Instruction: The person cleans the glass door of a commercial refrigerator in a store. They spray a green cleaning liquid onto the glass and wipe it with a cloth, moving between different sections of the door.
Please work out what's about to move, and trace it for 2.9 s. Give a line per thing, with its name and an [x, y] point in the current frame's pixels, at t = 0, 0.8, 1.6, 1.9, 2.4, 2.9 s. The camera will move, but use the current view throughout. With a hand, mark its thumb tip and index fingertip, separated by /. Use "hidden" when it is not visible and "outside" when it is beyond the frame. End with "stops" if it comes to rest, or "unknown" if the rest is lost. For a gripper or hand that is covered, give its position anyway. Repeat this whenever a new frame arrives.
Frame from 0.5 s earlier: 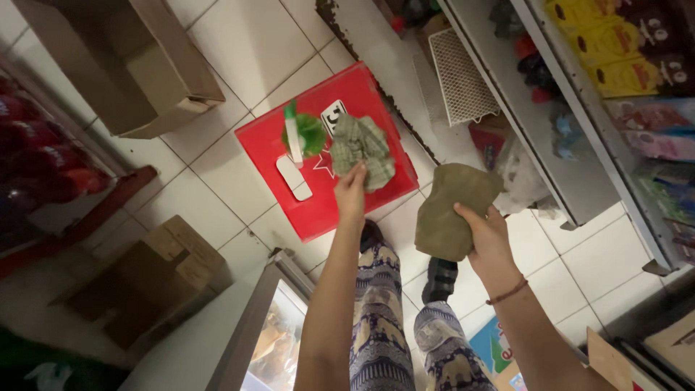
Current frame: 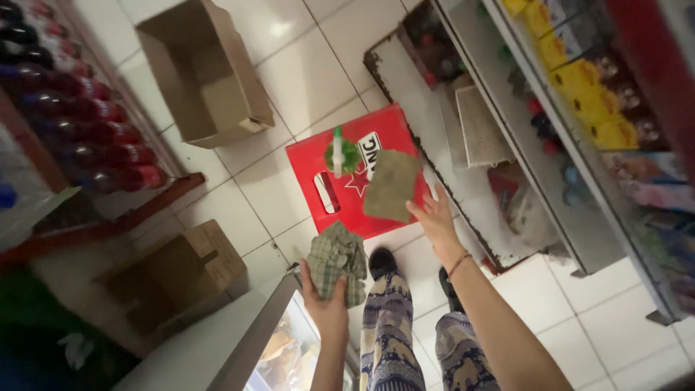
green checkered cloth: [338, 261] outside hidden hidden hidden outside
plain olive green cloth: [391, 186] [388, 199] [388, 199] [388, 199] [388, 199] hidden
left hand: [343, 278]/[305, 260] outside unknown
right hand: [409, 202]/[436, 183] outside unknown

